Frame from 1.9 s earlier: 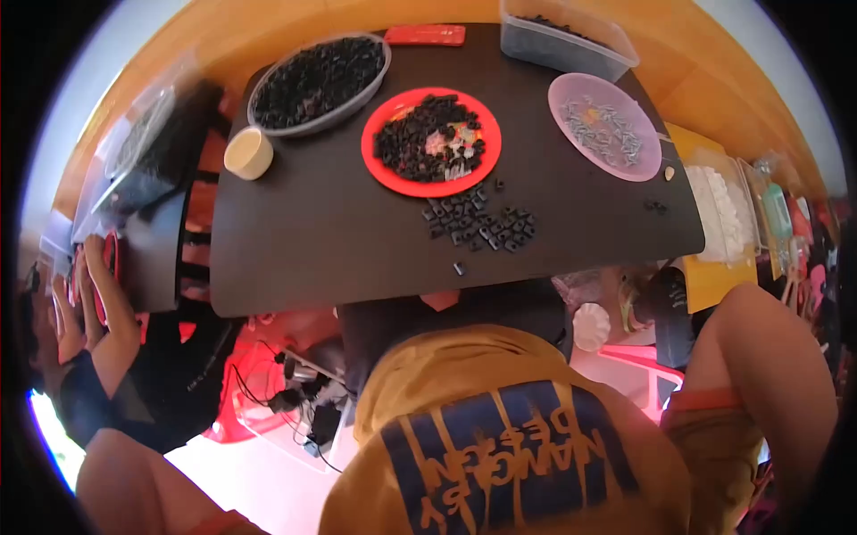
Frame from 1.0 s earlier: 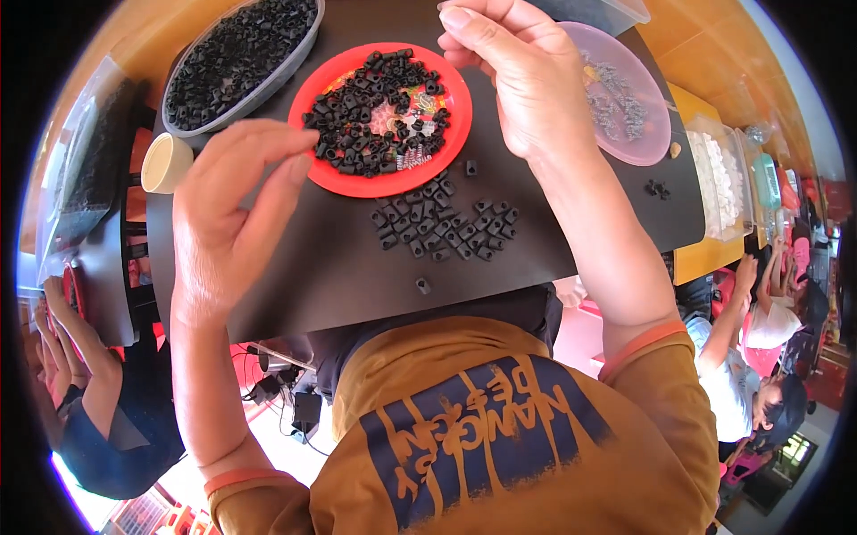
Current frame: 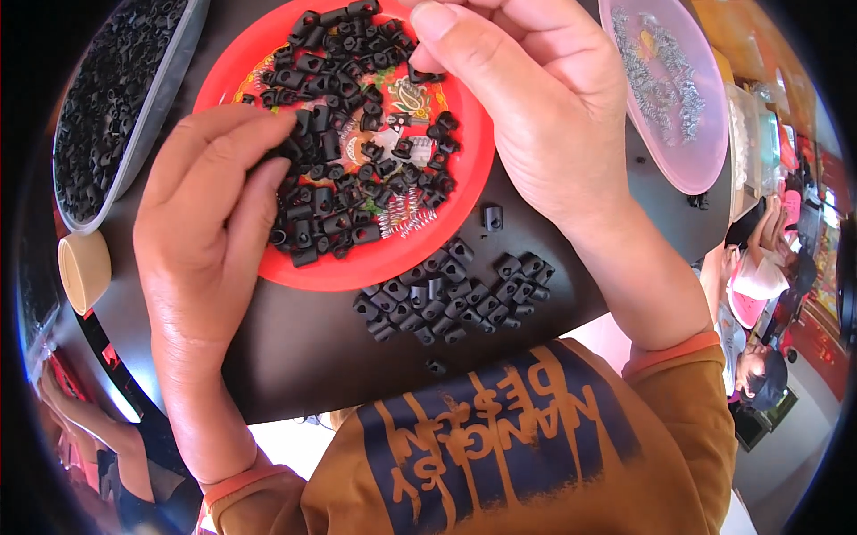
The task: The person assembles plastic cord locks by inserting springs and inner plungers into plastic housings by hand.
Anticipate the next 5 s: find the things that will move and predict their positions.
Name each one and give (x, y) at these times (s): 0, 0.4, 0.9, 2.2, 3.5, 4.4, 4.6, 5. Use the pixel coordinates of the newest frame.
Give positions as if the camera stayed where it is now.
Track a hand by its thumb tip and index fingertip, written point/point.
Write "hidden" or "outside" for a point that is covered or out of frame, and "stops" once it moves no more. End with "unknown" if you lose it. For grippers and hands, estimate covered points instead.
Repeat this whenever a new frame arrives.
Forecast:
black plastic cord lock housing: hidden hidden hidden (310, 166) (322, 239) (355, 221) (350, 225) (312, 208)
left hand: (259, 168)/(277, 126) (273, 155)/(284, 117) (280, 179)/(281, 146) (279, 200)/(272, 153) (301, 249)/(316, 237) (299, 230)/(312, 181) (295, 229)/(297, 174) (267, 228)/(274, 169)
right hand: (441, 20)/outside (438, 18)/(412, 8) (436, 29)/(415, 18) (354, 195)/(372, 153) (347, 282)/(382, 244) (358, 287)/(427, 224) (356, 275)/(401, 224) (365, 256)/(393, 219)

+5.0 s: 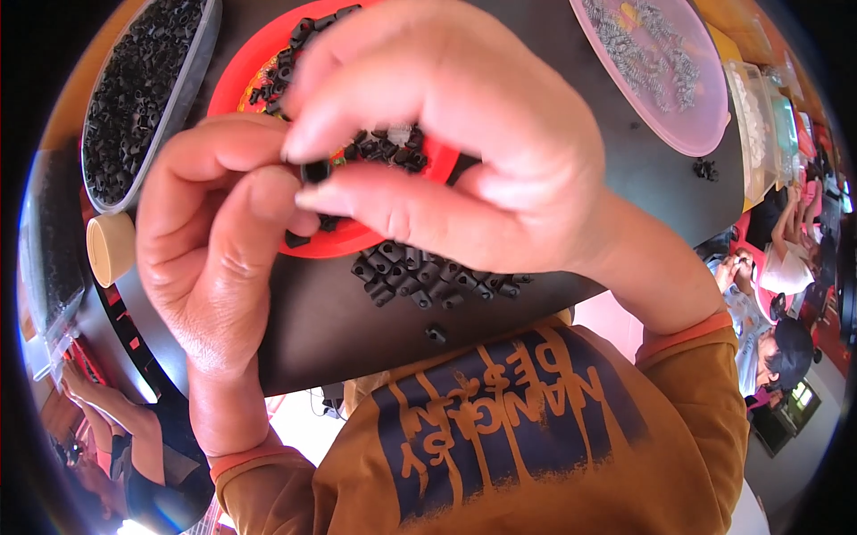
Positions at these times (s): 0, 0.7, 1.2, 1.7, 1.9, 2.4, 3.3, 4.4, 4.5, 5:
black plastic cord lock housing: (295, 170) (327, 74) (361, 6) (328, 119) (325, 127) (324, 127) hidden (387, 32) (377, 54) (364, 94)
small black plastic plunger: hidden hidden hidden hidden hidden hidden hidden hidden (326, 94) (305, 97)
small metal coil spring: hidden (331, 114) (313, 117) (289, 121) (288, 135) (292, 134) hidden hidden hidden hidden
left hand: (258, 185)/(265, 141) (318, 127)/(316, 115) (326, 105)/(321, 94) (260, 133)/(271, 105) (259, 150)/(271, 117) (277, 147)/(273, 130) (329, 145)/(352, 112) (365, 127)/(366, 98) (323, 108)/(315, 81) (290, 118)/(284, 75)
right hand: (327, 197)/(329, 149) (380, 5)/outside (383, 18)/(376, 0) (350, 153)/(340, 116) (347, 156)/(337, 123) (364, 146)/(362, 134) (400, 7)/(361, 11) (407, 35)/(370, 32) (397, 62)/(370, 48) (382, 116)/(353, 93)

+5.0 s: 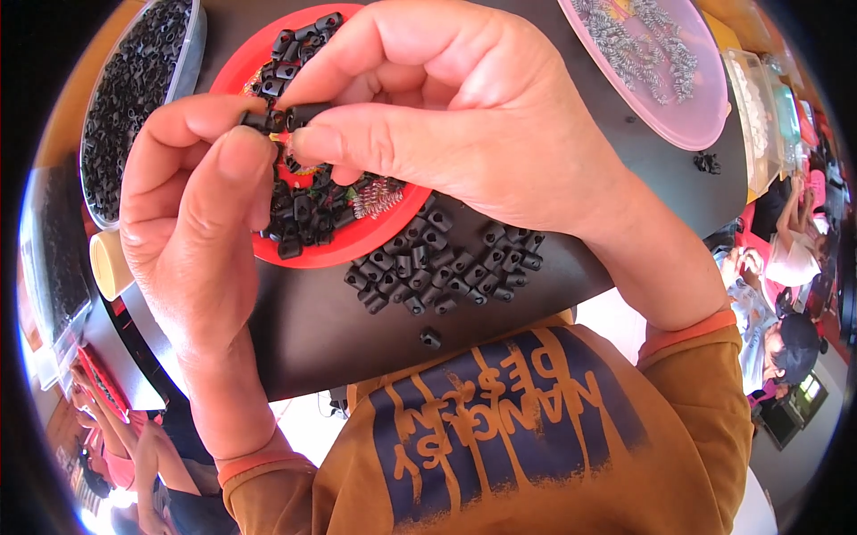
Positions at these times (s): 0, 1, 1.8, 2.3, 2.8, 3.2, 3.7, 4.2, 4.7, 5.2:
black plastic cord lock housing: (308, 116) (301, 138) (315, 112) (303, 134) (323, 126) (327, 163) (331, 168) (327, 170) (340, 169) (329, 166)
small black plastic plunger: (257, 123) (267, 142) (283, 115) (274, 125) (300, 123) (299, 152) (301, 159) (294, 163) (313, 160) (299, 158)
left hand: (242, 148)/(236, 103) (242, 158)/(249, 131) (290, 167)/(274, 104) (289, 155)/(271, 99) (311, 172)/(302, 95) (257, 157)/(287, 115) (263, 158)/(288, 117) (253, 166)/(297, 125) (276, 165)/(297, 133) (262, 171)/(284, 126)
right hand: (327, 138)/(298, 117) (309, 187)/(315, 133) (336, 139)/(340, 108) (331, 133)/(335, 130) (339, 162)/(352, 191) (330, 208)/(390, 181) (333, 221)/(382, 174) (331, 223)/(381, 175) (340, 228)/(397, 183) (326, 226)/(383, 174)

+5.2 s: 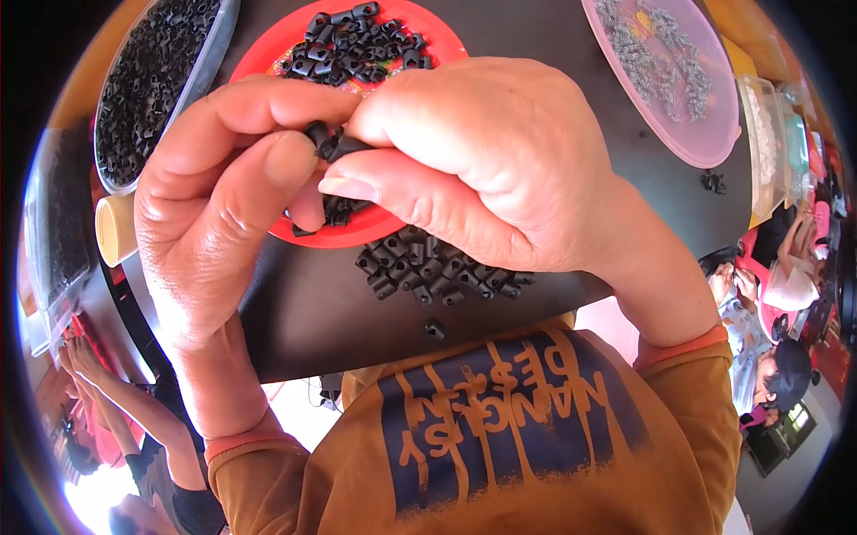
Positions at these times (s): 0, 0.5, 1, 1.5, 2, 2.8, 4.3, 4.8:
black plastic cord lock housing: (349, 147) (347, 172) (363, 158) (355, 164) (353, 170) (352, 119) (337, 125) (307, 141)
small black plastic plunger: (321, 138) (318, 174) (341, 159) (325, 168) (337, 172) (322, 136) (309, 136) (295, 143)
left hand: (286, 145)/(309, 107) (284, 179)/(306, 151) (290, 165)/(316, 139) (285, 182)/(311, 152) (320, 195)/(323, 182) (270, 165)/(294, 103) (282, 168)/(302, 97) (261, 173)/(286, 97)
right hand: (341, 203)/(399, 160) (360, 204)/(369, 163) (367, 190)/(361, 146) (350, 215)/(373, 162) (356, 219)/(373, 170) (347, 126)/(374, 136) (326, 142)/(346, 136) (305, 135)/(336, 168)

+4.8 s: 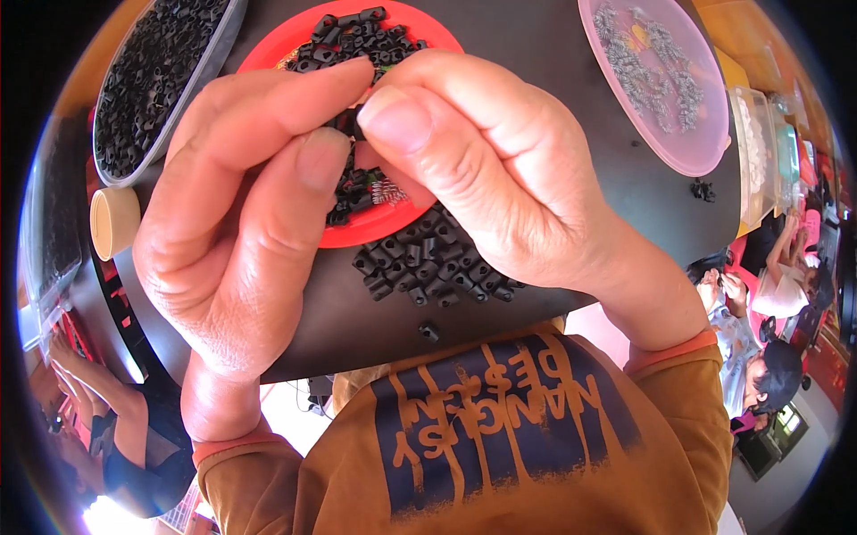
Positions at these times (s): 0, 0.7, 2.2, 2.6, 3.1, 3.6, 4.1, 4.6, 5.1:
black plastic cord lock housing: (362, 120) (384, 112) hidden hidden (503, 314) (519, 357) (530, 385) (646, 225) (705, 68)
small black plastic plunger: (344, 123) (361, 103) (364, 94) (345, 101) (474, 290) hidden hidden hidden hidden
left hand: (309, 148)/(340, 81) (329, 126)/(354, 68) (350, 112)/(366, 66) (322, 138)/(332, 75) (453, 298)/(460, 250) (474, 361)/(498, 346) (518, 373)/(517, 348) (481, 345)/(511, 349) (388, 293)/(393, 264)
right hand: (369, 112)/(379, 151) (405, 98)/(400, 162) (405, 91)/(423, 142) (413, 111)/(434, 174) (545, 301)/(463, 331) (569, 400)/(525, 436) (543, 393)/(516, 416) (515, 382)/(492, 382) (703, 109)/(665, 78)

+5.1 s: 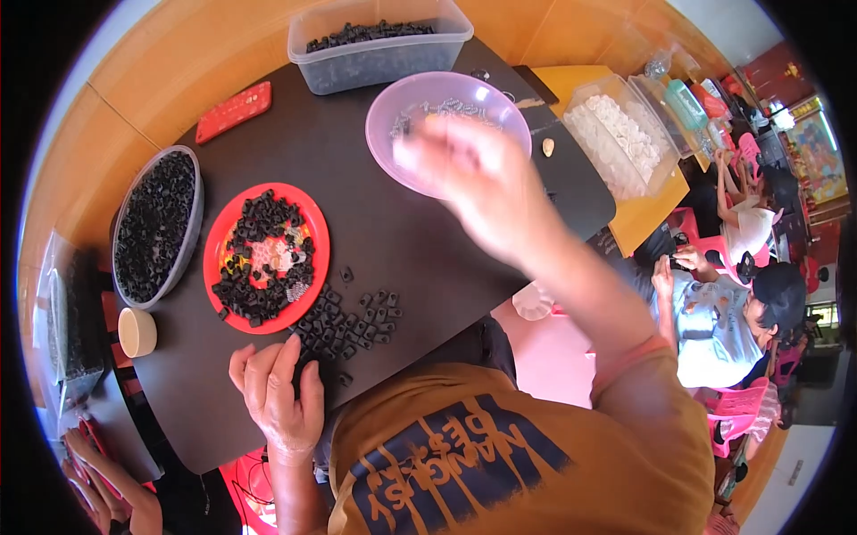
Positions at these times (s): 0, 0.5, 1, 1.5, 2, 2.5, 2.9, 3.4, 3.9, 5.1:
left hand: (309, 368)/(296, 340) (269, 378)/(262, 363) (340, 418)/(348, 399) (359, 411)/(365, 385) (351, 396)/(354, 365) (253, 392)/(243, 363) (258, 415)/(239, 386) (259, 419)/(241, 388) (257, 403)/(240, 369) (303, 277)/(312, 253)
right hand: (400, 159)/(396, 154) (468, 141)/(471, 94) (495, 248)/(494, 237) (502, 245)/(501, 228) (490, 249)/(493, 234) (415, 337)/(408, 327) (424, 267)/(420, 260) (446, 249)/(443, 242) (453, 292)/(448, 283) (365, 231)/(369, 250)

